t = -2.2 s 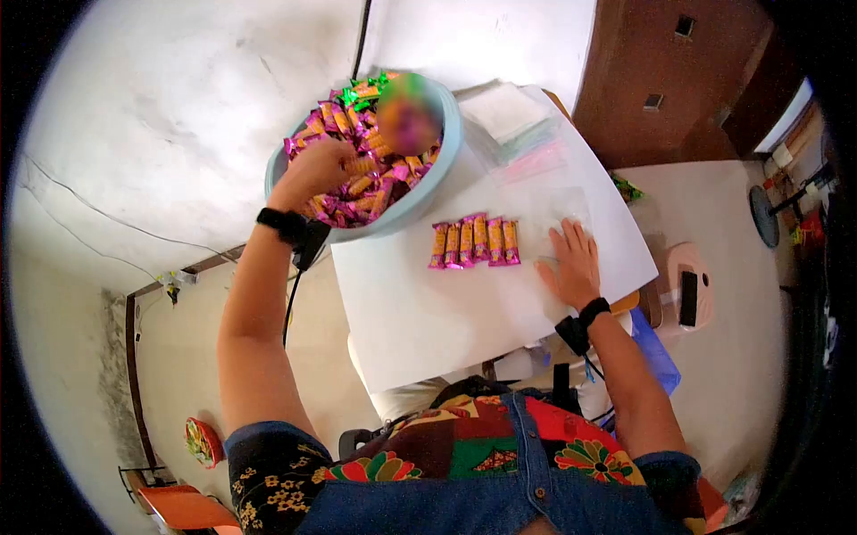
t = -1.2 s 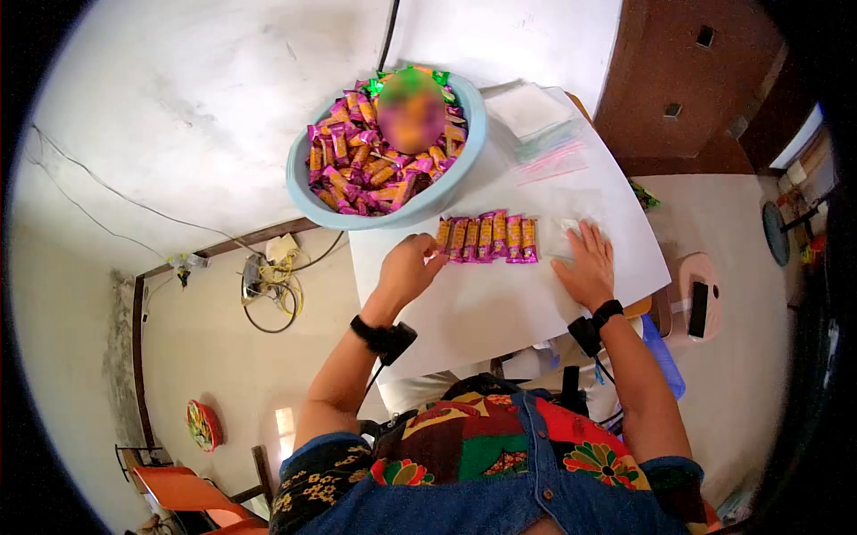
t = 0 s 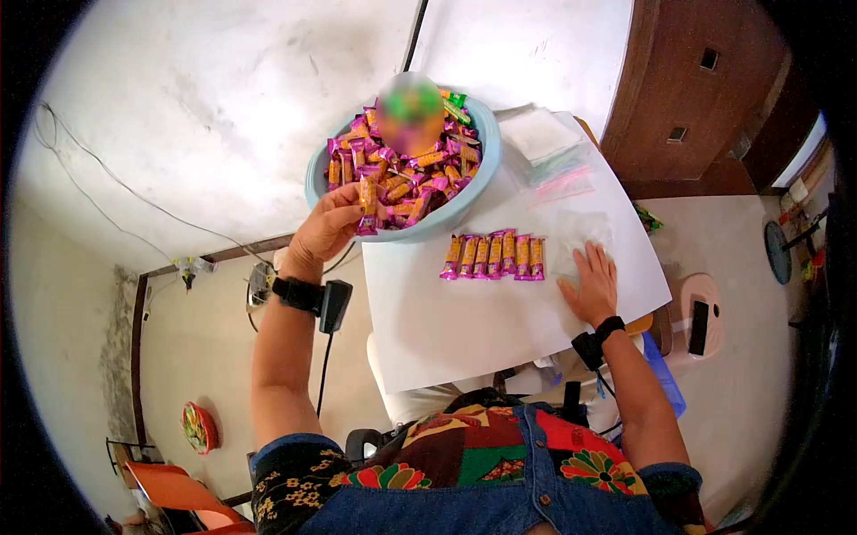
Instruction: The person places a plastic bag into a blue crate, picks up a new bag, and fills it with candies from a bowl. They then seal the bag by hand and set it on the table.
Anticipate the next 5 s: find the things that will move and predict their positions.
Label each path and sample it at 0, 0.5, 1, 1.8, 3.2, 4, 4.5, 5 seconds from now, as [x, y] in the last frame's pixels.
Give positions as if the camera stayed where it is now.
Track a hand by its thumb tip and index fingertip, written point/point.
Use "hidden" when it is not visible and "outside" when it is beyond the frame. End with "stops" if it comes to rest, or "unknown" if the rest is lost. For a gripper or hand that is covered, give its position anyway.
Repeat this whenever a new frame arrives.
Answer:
clear zip bag: [583, 243] [583, 243] [583, 243] [579, 253] [577, 292] [579, 296] [569, 310] [571, 310]
purple and orange wrapped candy: [367, 203] [382, 243] [427, 259] [445, 257] [439, 266] [435, 260] [539, 344] [543, 330]
left hand: [364, 208]/[381, 189] [370, 241]/[396, 230] [428, 265]/[423, 265] [461, 290]/[457, 279] [560, 348]/[560, 321] [434, 276]/[426, 274] [524, 349]/[517, 342] [528, 343]/[533, 319]
right hand: [563, 284]/[578, 252] [563, 281]/[579, 251] [562, 281]/[578, 252] [574, 286]/[589, 257] [581, 331]/[583, 321] [580, 333]/[584, 331] [570, 341]/[573, 340] [562, 348]/[567, 346]

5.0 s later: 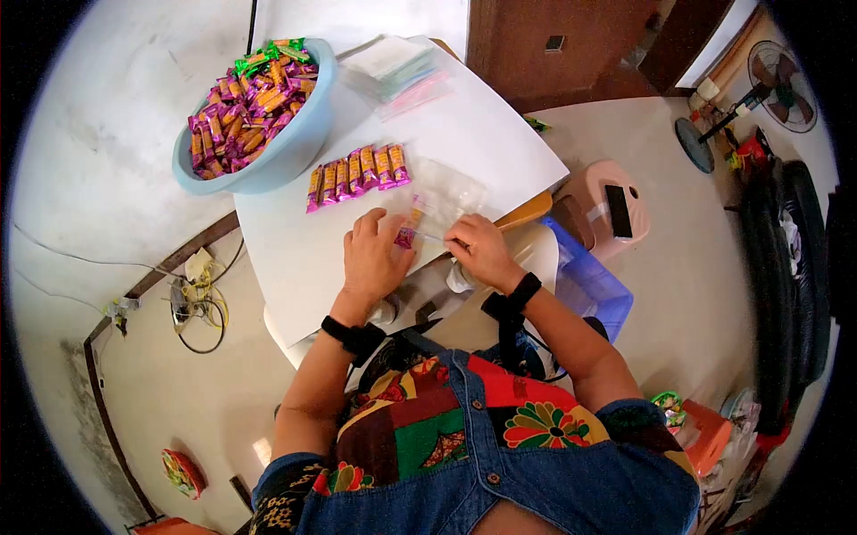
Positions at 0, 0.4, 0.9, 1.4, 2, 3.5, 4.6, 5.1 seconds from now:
clear zip bag: [445, 202] [446, 201] [456, 189] [452, 177] [456, 172] [466, 173] [469, 176] [443, 184]
purple and orange wrapped candy: [411, 223] [415, 213] [429, 184] [429, 168] [435, 155] [427, 164] stops
purple and orange wrapped candy: [315, 187] [315, 187] [315, 187] [315, 187] [315, 187] [443, 216] [456, 161] [436, 170]
left hand: [405, 247]/[400, 217] [405, 237]/[408, 224] [427, 217]/[426, 212] [436, 200]/[435, 201] [435, 188]/[436, 177] [440, 228]/[431, 219] [449, 188]/[446, 184] [427, 203]/[420, 197]
right hand: [448, 244]/[453, 241] [450, 244]/[452, 240] [464, 234]/[456, 231] [480, 219]/[473, 213] [480, 219]/[475, 212] [471, 206]/[475, 205] [471, 223]/[471, 220] [464, 229]/[464, 226]

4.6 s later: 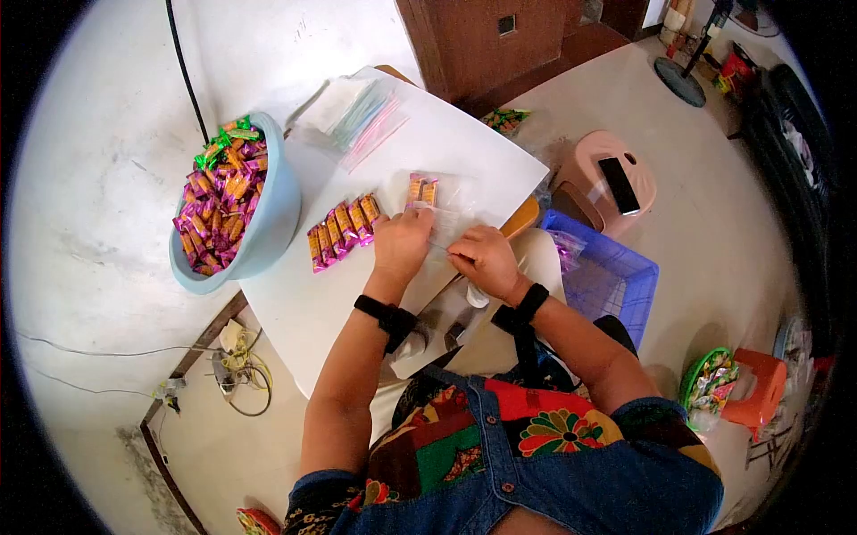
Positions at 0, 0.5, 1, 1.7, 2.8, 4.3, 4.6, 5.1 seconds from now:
clear zip bag: [441, 210] [416, 227] [414, 231] [420, 227] [421, 222] [418, 230] [423, 229] [429, 223]
purple and orange wrapped candy: [428, 193] [417, 209] stops
purple and orange wrapped candy: [315, 247] [315, 247] [312, 252] [415, 251] [431, 208] stops
purple and orange wrapped candy: [325, 242] [325, 242] [325, 242] [325, 242] [325, 242] [441, 251] [450, 247] [455, 225]
left hand: [425, 226]/[421, 224] [405, 250]/[397, 246] [315, 264]/[307, 272] [426, 262]/[417, 259] [425, 243]/[422, 239] [437, 271]/[426, 262] [446, 280]/[438, 270] [447, 257]/[449, 246]

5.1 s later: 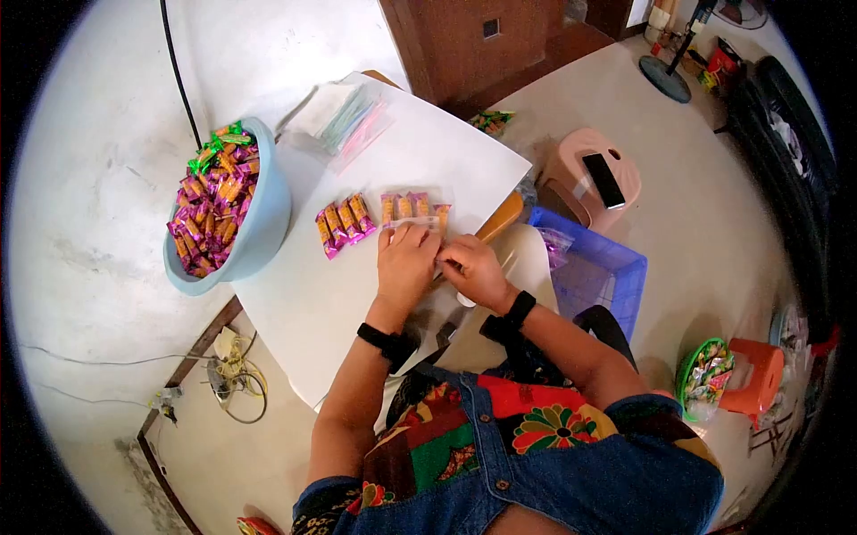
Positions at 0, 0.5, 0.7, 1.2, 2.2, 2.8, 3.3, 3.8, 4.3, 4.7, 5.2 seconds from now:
purple and orange wrapped candy: [325, 234] [325, 234] [325, 234] [322, 241] [430, 244] [434, 217] [432, 211] hidden hidden hidden hidden
purple and orange wrapped candy: [335, 225] [335, 225] [335, 225] [335, 225] [335, 225] [335, 225] [335, 225] [323, 231] [321, 230] [377, 283] [401, 242]
left hand: [434, 252]/[436, 241] [435, 238]/[437, 227] [386, 258]/[389, 238] [328, 264]/[320, 264] [430, 261]/[423, 254] [419, 237]/[414, 235] [389, 248]/[385, 232] [337, 240]/[326, 238] [334, 247]/[326, 240] [368, 307]/[363, 297] [398, 262]/[391, 255]

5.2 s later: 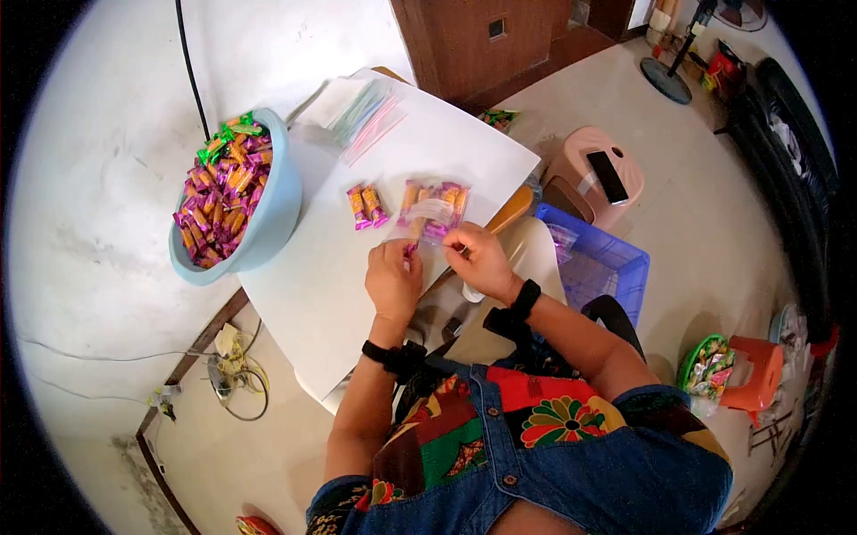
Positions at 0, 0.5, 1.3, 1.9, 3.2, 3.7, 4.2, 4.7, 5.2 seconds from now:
purple and orange wrapped candy: [415, 231] [423, 215] hidden hidden hidden hidden hidden hidden hidden
purple and orange wrapped candy: [358, 206] [358, 206] [358, 206] [344, 209] [414, 245] [422, 219] hidden hidden hidden
left hand: [411, 251]/[406, 244] [426, 247]/[421, 234] [360, 223]/[354, 217] [352, 230]/[346, 224] [413, 265]/[406, 257] [416, 234]/[407, 211] [438, 239]/[425, 234] [434, 231]/[421, 229] [405, 240]/[386, 233]
right hand: [446, 249]/[449, 246] [452, 251]/[455, 249] [451, 255]/[456, 252] [449, 256]/[453, 253] [456, 242]/[458, 240] [455, 255]/[458, 252] [476, 239]/[480, 237] [480, 240]/[483, 236] [473, 242]/[475, 236]

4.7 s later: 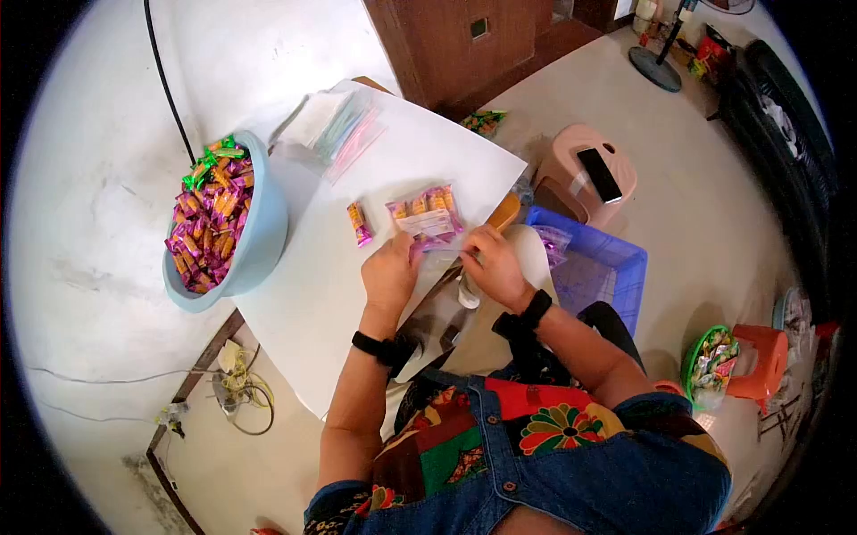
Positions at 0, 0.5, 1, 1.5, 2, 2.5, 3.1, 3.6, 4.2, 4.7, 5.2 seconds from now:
purple and orange wrapped candy: [358, 222] [358, 222] [349, 237] [426, 274] [433, 261] [452, 252] hidden hidden hidden hidden hidden
left hand: [420, 247]/[406, 246] [391, 257]/[372, 251] [349, 252]/[342, 251] [416, 291]/[411, 286] [427, 278]/[421, 272] [450, 272]/[445, 262] [453, 245]/[455, 240] [437, 256]/[439, 240] [430, 234]/[431, 228] [405, 285]/[411, 272] [390, 271]/[391, 268]
right hand: [467, 254]/[469, 250] [460, 257]/[460, 251] [453, 260]/[455, 254] [449, 263]/[451, 258] [461, 261]/[464, 256] [463, 263]/[465, 257] [466, 268]/[469, 264] [464, 269]/[465, 263] [472, 262]/[470, 256] [470, 284]/[454, 274] [472, 253]/[464, 244]

